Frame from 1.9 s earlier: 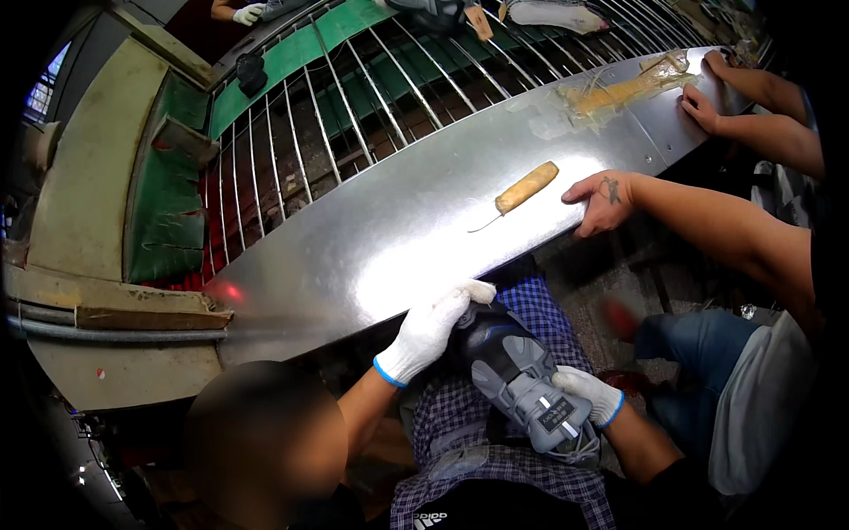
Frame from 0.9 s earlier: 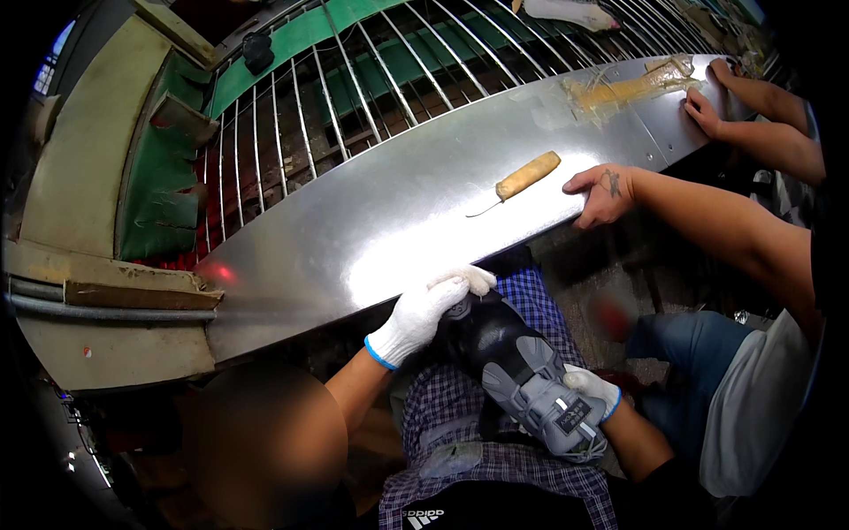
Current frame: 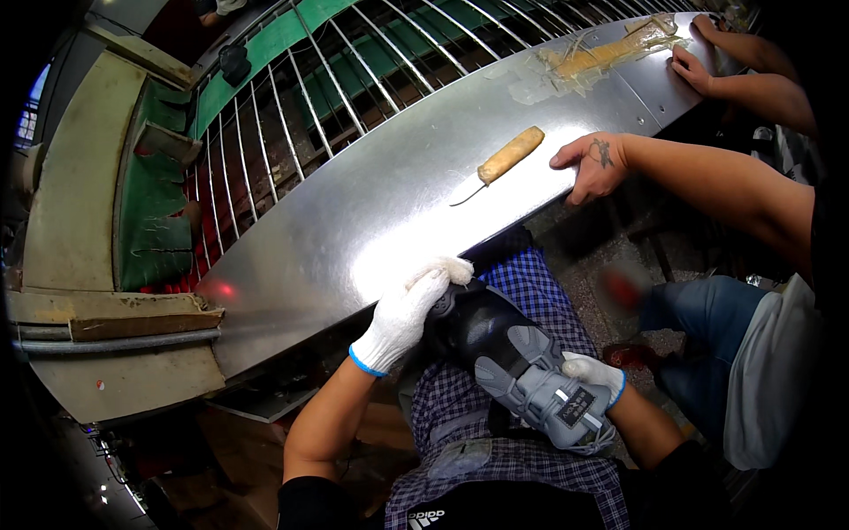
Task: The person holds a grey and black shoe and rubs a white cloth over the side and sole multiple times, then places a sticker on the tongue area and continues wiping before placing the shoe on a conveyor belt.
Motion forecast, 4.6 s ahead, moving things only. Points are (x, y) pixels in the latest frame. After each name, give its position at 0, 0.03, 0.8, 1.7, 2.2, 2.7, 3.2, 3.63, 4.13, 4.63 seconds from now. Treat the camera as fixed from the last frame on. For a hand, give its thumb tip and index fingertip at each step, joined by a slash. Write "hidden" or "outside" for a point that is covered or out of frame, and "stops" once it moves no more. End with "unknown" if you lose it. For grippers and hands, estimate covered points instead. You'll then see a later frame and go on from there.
grey and black shoe: (525, 368) (526, 369) (528, 378) (527, 379) (527, 380) (527, 382) (501, 377) (415, 382) (412, 368) (403, 377)
black shoe sole: (448, 322) (449, 322) (457, 324) (464, 327) (465, 327) (464, 326) hidden hidden hidden hidden
wooden-handled knife: (503, 162) (503, 162) (503, 162) (503, 162) (503, 162) (503, 162) (503, 162) (503, 162) (500, 146) (492, 380)
left hand: (442, 275)/(465, 275) (443, 275)/(465, 275) (456, 286)/(476, 288) (468, 288)/(484, 294) (472, 291)/(488, 293) (483, 289)/(504, 285) (422, 271)/(473, 254) (341, 277)/(380, 279) (349, 258)/(389, 261) (326, 279)/(363, 275)
right hand: (563, 366)/(524, 371) (563, 365)/(524, 372) (558, 366)/(523, 374) (550, 359)/(522, 369) (548, 360)/(521, 367) (550, 365)/(515, 367) (532, 374)/(495, 341) (478, 337)/(473, 313) (516, 146)/(514, 134) (488, 391)/(490, 388)

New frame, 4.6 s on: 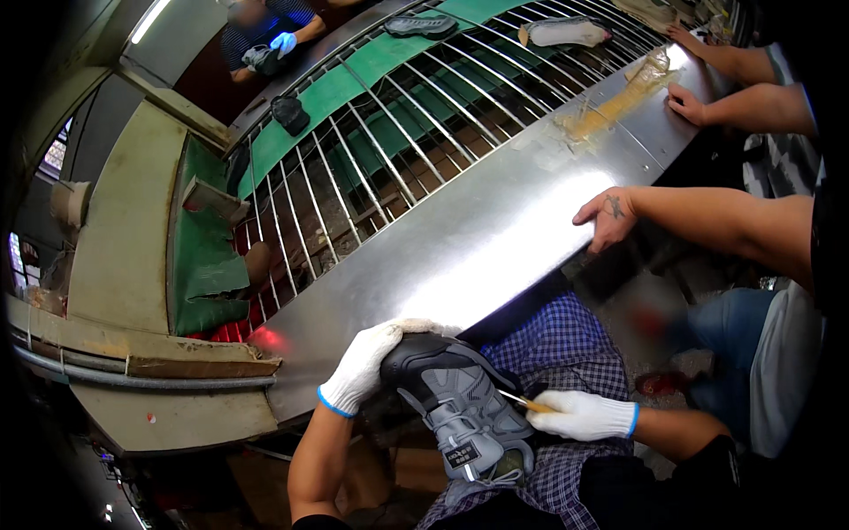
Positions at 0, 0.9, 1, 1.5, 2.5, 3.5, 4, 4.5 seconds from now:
grey and black shoe: (462, 405) (460, 410) (460, 410) (461, 411) (453, 396) (456, 393) (446, 398) (441, 399)
wooden-handled knife: (533, 405) (486, 368) (489, 368) (517, 377) hidden (480, 406) (468, 366) (438, 368)
left hand: (398, 331)/(424, 327) (415, 327)/(444, 333) (415, 328)/(444, 334) (420, 326)/(445, 335) (388, 326)/(414, 326) (431, 293)/(452, 299) (408, 307)/(433, 306) (412, 305)/(434, 307)
right hand: (531, 415)/(532, 415) (492, 384)/(498, 364) (494, 385)/(502, 360) (521, 392)/(521, 377) (479, 368)/(463, 381) (494, 428)/(485, 426) (483, 387)/(474, 343) (442, 388)/(435, 344)

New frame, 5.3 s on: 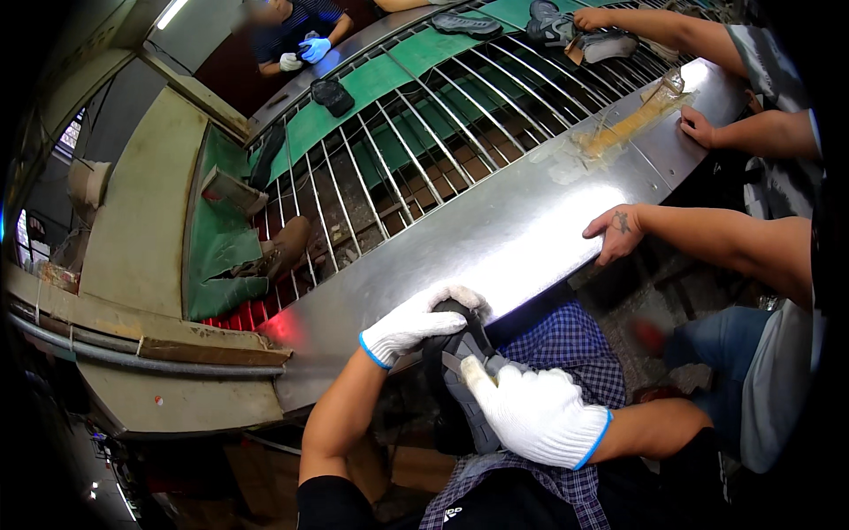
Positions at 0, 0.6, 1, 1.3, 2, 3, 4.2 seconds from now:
grey and black shoe: (464, 382) (471, 385) (478, 388) (493, 389) (498, 395) (494, 391) (473, 386)
black shoe sole: (440, 390) (433, 397) (441, 393) (456, 389) hidden hidden (509, 367)
wooden-handled knife: (460, 367) (525, 238) (559, 227) (559, 227) (559, 227) (559, 227) (550, 215)
left hand: (463, 323)/(476, 304) (428, 348)/(440, 298) (454, 428)/(418, 370) (464, 396)/(430, 364) (465, 396)/(457, 346) (455, 344)/(449, 331) (438, 355)/(450, 310)
right hand: (495, 399)/(474, 358) (528, 263)/(521, 235) (440, 338)/(421, 320) (468, 296)/(448, 307) (492, 301)/(470, 313) (466, 294)/(442, 303) (555, 235)/(560, 209)

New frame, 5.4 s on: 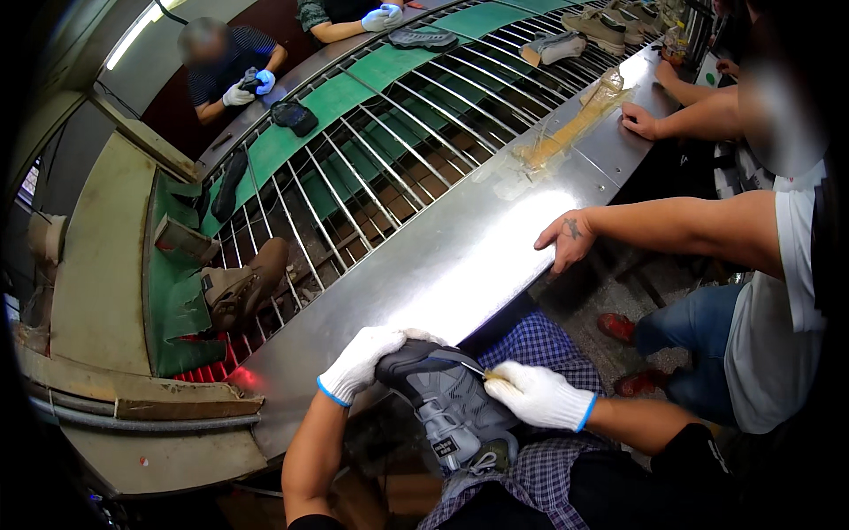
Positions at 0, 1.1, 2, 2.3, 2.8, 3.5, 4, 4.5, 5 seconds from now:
grey and black shoe: (451, 401) (444, 407) (435, 404) (431, 406) (428, 411) (432, 413) (425, 425) (425, 422) (423, 431)
wooden-handled knife: (488, 375) (484, 382) (459, 369) (451, 368) (443, 374) (460, 382) (447, 391) (432, 303) (413, 281)
left hand: (406, 337)/(429, 340) (404, 339)/(428, 341) (397, 340)/(415, 342) (392, 340)/(412, 341) (397, 343)/(419, 344) (410, 351)/(425, 348) (401, 370)/(421, 360) (398, 372)/(415, 357) (402, 365)/(405, 350)
right hand: (490, 383)/(498, 381) (488, 392)/(491, 385) (464, 375)/(465, 387) (453, 376)/(462, 390) (448, 384)/(462, 373) (467, 396)/(477, 380) (450, 404)/(459, 391) (459, 318)/(453, 285) (435, 392)/(410, 360)

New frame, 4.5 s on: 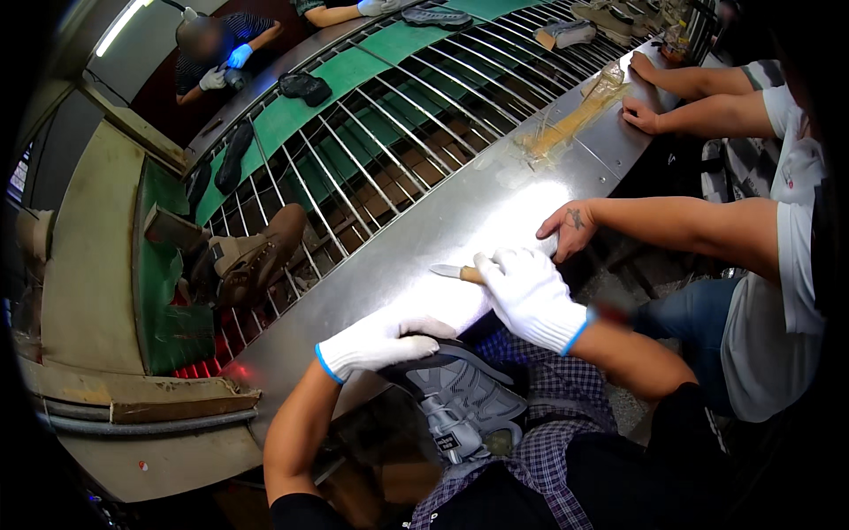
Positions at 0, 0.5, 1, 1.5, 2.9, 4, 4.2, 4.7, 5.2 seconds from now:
grey and black shoe: (462, 400) (459, 410) (464, 413) (446, 402) (470, 375) (421, 399) (453, 389) (491, 420) (456, 404)
black shoe sole: (483, 363) hidden hidden hidden hidden (413, 378) hidden hidden hidden
wooden-handled knife: (468, 274) (445, 253) stops
left hand: (434, 348)/(447, 332) (438, 340)/(441, 324) (437, 336)/(438, 321) (349, 339)/(349, 319) (413, 416)/(464, 403) (409, 445)/(367, 415) (447, 430)/(398, 369) (482, 390)/(468, 333) (448, 415)/(418, 359)
right hand: (492, 291)/(487, 257) (466, 369)/(441, 336) (464, 364)/(451, 342) (483, 381)/(447, 356) (479, 389)/(477, 258) (502, 334)/(464, 309) (530, 341)/(474, 344) (448, 418)/(414, 355) (511, 391)/(492, 390)

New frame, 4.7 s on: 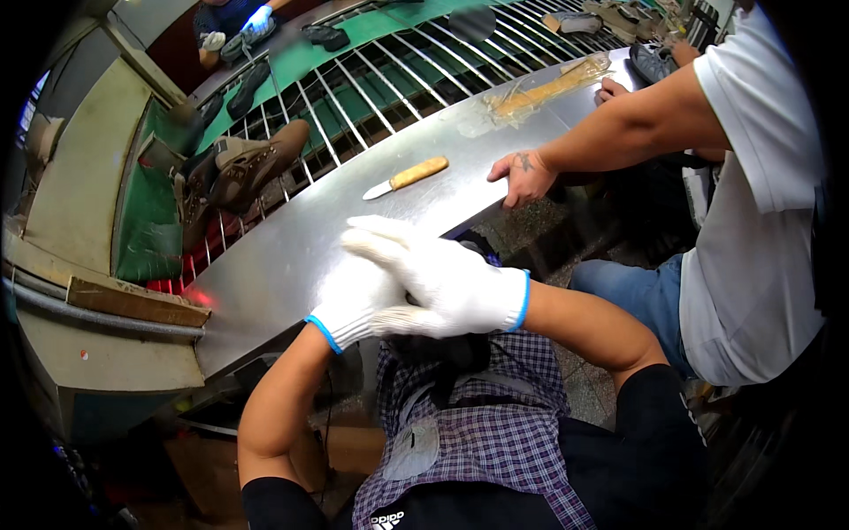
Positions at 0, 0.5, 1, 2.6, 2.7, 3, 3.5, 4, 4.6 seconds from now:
grey and black shoe: (440, 344) (408, 331) (412, 330) (405, 296) (406, 293) (404, 295) (411, 304) (418, 322) (442, 310)
black shoe sole: hidden hidden hidden (422, 330) (422, 328) (413, 323) (416, 330) (422, 343) (463, 328)
left hand: (433, 306)/(426, 249) (398, 338)/(377, 279) (391, 350)/(378, 284) (431, 349)/(393, 311) (431, 349)/(393, 311) (425, 342)/(384, 306) (429, 351)/(386, 318) (428, 364)/(390, 317) (390, 340)/(374, 277)
right hand: (390, 313)/(363, 230) (467, 328)/(447, 323) (455, 331)/(444, 323) (436, 347)/(419, 292) (436, 346)/(419, 290) (432, 349)/(419, 285) (437, 352)/(431, 290) (452, 353)/(407, 300) (462, 357)/(433, 309)

